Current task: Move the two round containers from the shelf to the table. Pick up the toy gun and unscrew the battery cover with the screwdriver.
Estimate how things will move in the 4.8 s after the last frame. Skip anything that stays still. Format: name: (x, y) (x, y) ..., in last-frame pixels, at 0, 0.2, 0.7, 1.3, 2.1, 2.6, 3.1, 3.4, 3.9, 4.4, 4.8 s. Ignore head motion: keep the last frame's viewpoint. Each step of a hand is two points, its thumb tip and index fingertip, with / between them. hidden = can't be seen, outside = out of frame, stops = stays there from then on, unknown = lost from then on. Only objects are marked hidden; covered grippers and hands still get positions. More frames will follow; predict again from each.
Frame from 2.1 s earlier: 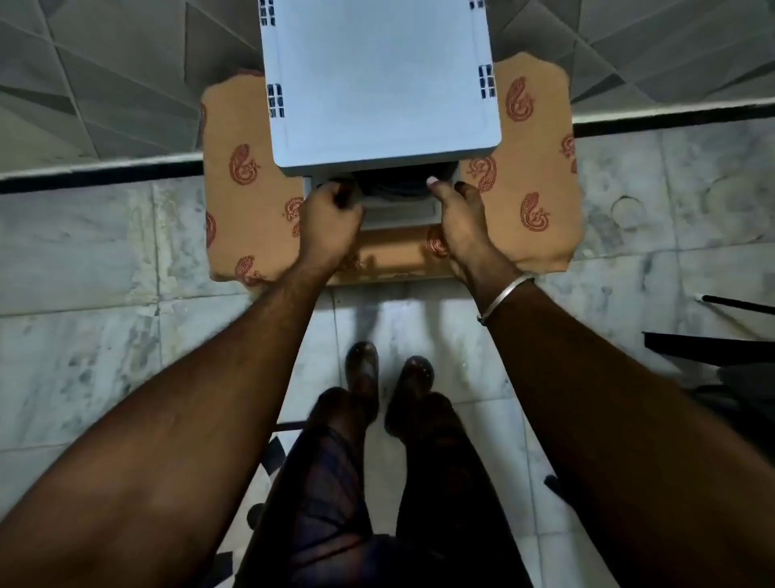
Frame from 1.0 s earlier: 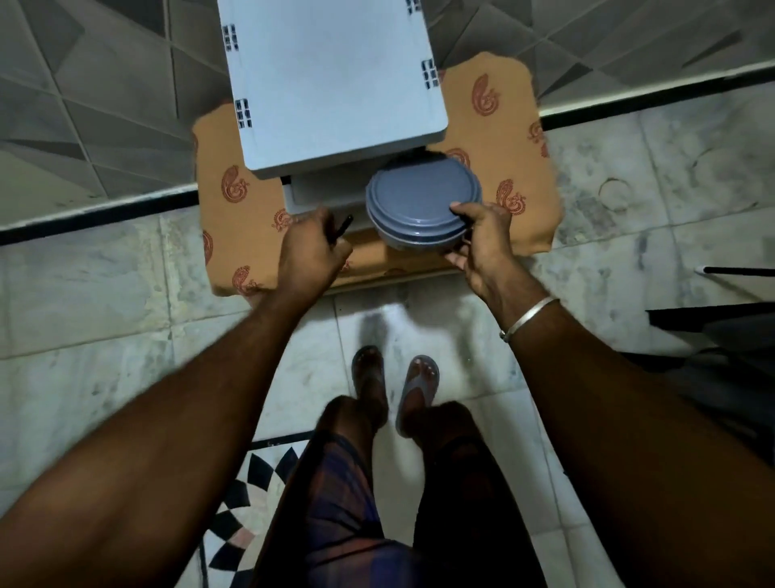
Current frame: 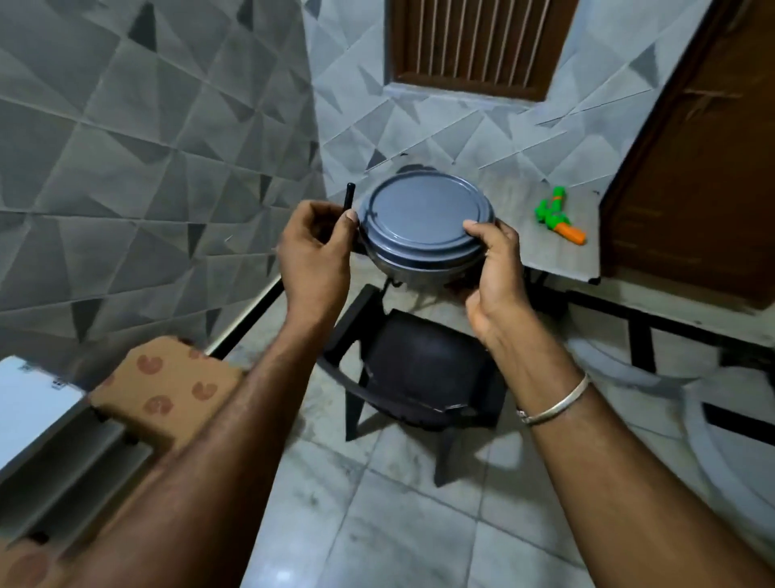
small round grey lidded container: (425, 223) (564, 212) (670, 186) (624, 119) (566, 120) (527, 152) (508, 177) (504, 181) stops
small black screwdriver: (348, 202) (492, 190) (603, 164) (582, 102) (539, 106) (503, 138) (481, 175) (480, 182) stops
left hand: (351, 211)/(349, 215) (504, 196)/(500, 201) (631, 167)/(623, 171) (600, 100)/(594, 105) (552, 103)/(554, 106) (511, 134)/(512, 136) (488, 167)/(485, 170) (485, 174)/(485, 180) (480, 174)/(478, 178) (511, 118)/(509, 128) (515, 102)/(513, 114)
right hand: (462, 224)/(470, 217) (622, 212)/(619, 204) (726, 181)/(722, 176) (660, 113)/(656, 113) (594, 112)/(592, 112) (545, 145)/(545, 148) (520, 173)/(524, 177) (514, 176)/(519, 182) (519, 177)/(527, 183) (538, 134)/(537, 135) (538, 128)/(539, 121)

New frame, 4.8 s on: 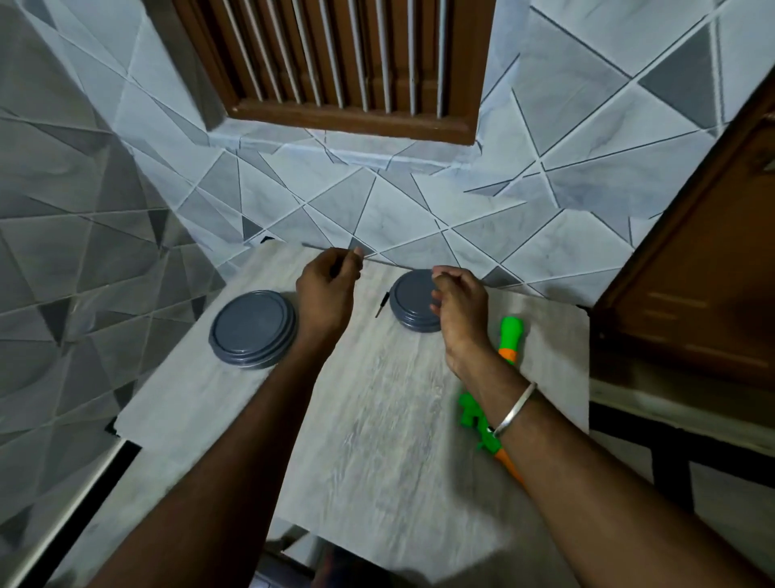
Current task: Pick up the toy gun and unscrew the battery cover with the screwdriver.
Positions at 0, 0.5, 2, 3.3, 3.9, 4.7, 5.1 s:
green and orange toy gun: (487, 412) (487, 412) (487, 412) (500, 415) (483, 399) (409, 380) (432, 392)
orange battery cover: hidden hidden hidden hidden hidden (356, 450) (379, 445)
left hand: (356, 245)/(363, 266) (337, 244)/(341, 259) (329, 388)/(340, 390) (466, 431)/(459, 433) (448, 406)/(452, 401) (364, 371)/(373, 376) (365, 330)/(364, 317)
right hand: (435, 282)/(432, 273) (395, 282)/(392, 274) (362, 404)/(360, 391) (510, 469)/(535, 460) (467, 461)/(512, 454) (350, 427)/(344, 411) (381, 419)/(373, 408)

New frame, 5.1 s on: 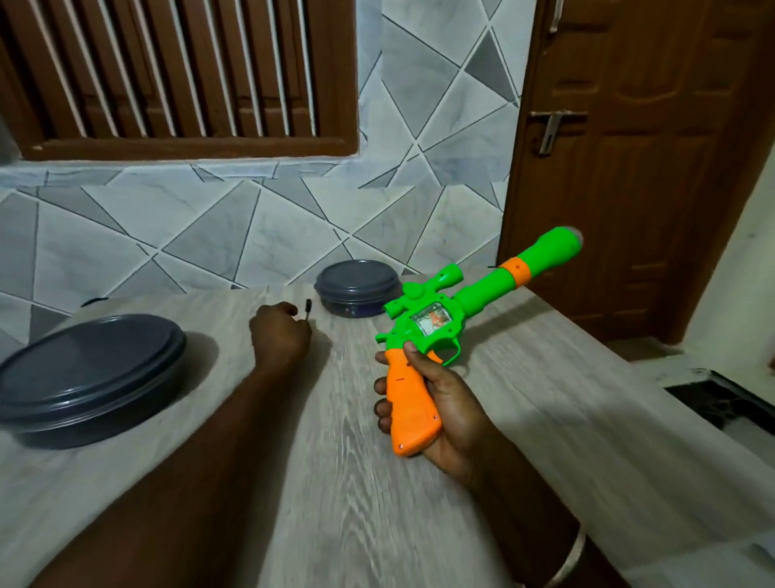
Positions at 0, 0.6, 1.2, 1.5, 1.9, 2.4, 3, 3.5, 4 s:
small black screwdriver: (308, 309) (336, 316) (381, 326) (420, 348) (417, 347) (417, 345) (424, 352) (423, 349) (414, 344)
green and orange toy gun: (434, 319) (447, 314) (486, 327) (496, 333) stops
orange battery cover: (406, 402) (408, 393) (428, 385) (436, 387) (437, 383) (437, 385) (437, 388) stops
left hand: (302, 321)/(294, 312) (302, 308)/(301, 309) (366, 316)/(370, 306) (405, 336)/(407, 325) (407, 336)/(411, 322) (407, 336)/(410, 321) (420, 353)/(434, 321) (419, 352)/(434, 324) (422, 348)/(424, 314)
right hand: (400, 345)/(373, 358) (413, 336)/(382, 348) (452, 335)/(418, 342) (460, 337)/(427, 346) (461, 335)/(426, 342) (460, 334)/(425, 343) (455, 337)/(425, 344) stops

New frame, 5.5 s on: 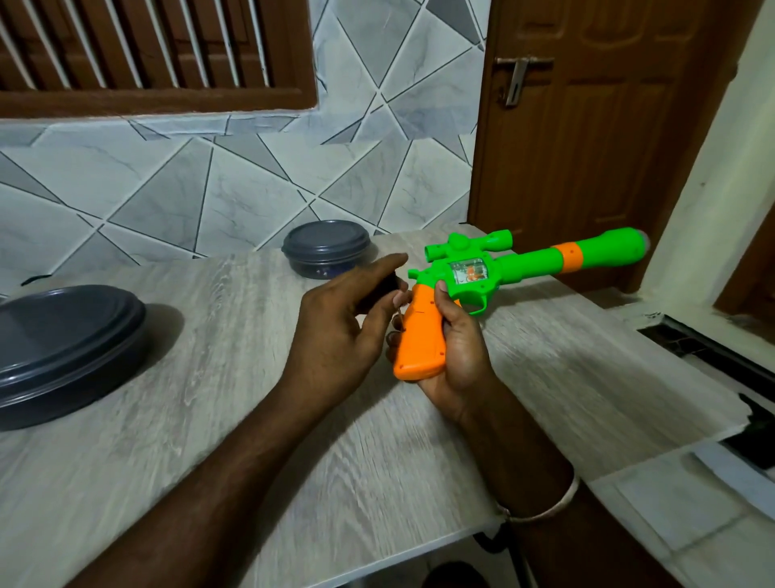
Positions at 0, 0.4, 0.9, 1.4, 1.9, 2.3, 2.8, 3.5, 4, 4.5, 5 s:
right hand: (434, 282)/(400, 294) (433, 282)/(399, 295) (428, 283)/(399, 293) (426, 287)/(398, 295) (418, 301)/(395, 296) (415, 308)/(395, 297) stops

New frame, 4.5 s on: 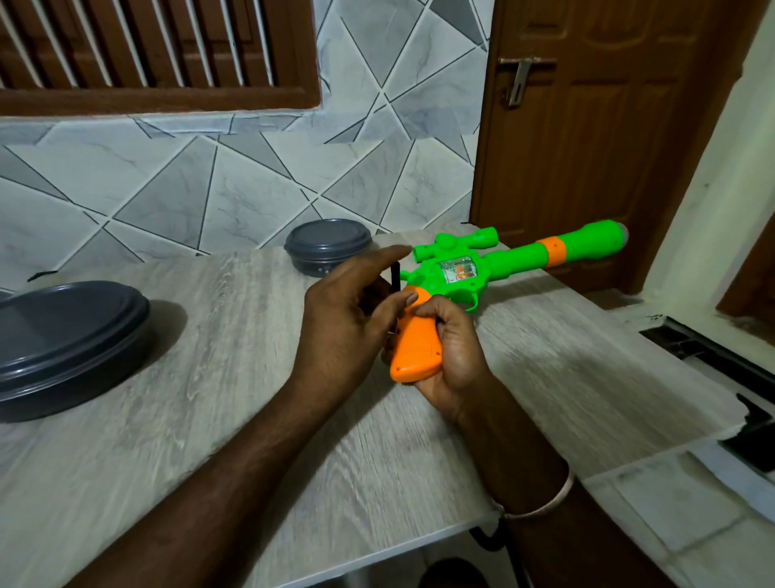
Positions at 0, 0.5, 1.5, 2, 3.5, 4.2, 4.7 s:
small black screwdriver: (396, 284) (389, 284) (335, 295) hidden hidden hidden hidden
left hand: (408, 290)/(404, 248) (406, 287)/(399, 251) (348, 296)/(337, 274) (324, 317)/(324, 310) (404, 331)/(400, 332) (402, 334)/(394, 340) (398, 334)/(398, 341)
right hand: (409, 308)/(389, 299) (409, 308)/(390, 293) (413, 307)/(399, 307) (415, 306)/(395, 299) (413, 309)/(405, 305) (411, 309)/(401, 307) (409, 310)/(399, 308)

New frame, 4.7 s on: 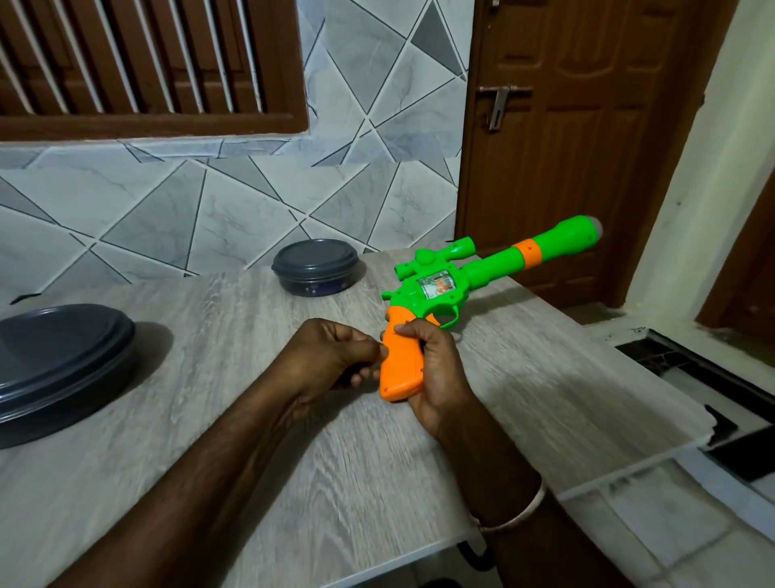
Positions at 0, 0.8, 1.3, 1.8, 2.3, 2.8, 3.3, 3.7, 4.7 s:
orange battery cover: (401, 359) (403, 357) (402, 359) (405, 355) (403, 357) (406, 352) (400, 355) (393, 355) (344, 352)
left hand: (382, 353)/(382, 360) (385, 347)/(383, 352) (383, 354)/(382, 362) (327, 340)/(316, 345) (330, 356)/(325, 356) (347, 310)/(350, 326) (412, 348)/(384, 350) (406, 347)/(384, 345) (343, 333)/(337, 344)
right hand: (392, 330)/(384, 328) (397, 329)/(389, 325) (390, 327)/(381, 323) (401, 326)/(391, 321) (399, 327)/(388, 323) (410, 312)/(387, 315) (406, 309)/(386, 311) (408, 310)/(384, 311) (415, 308)/(392, 318)

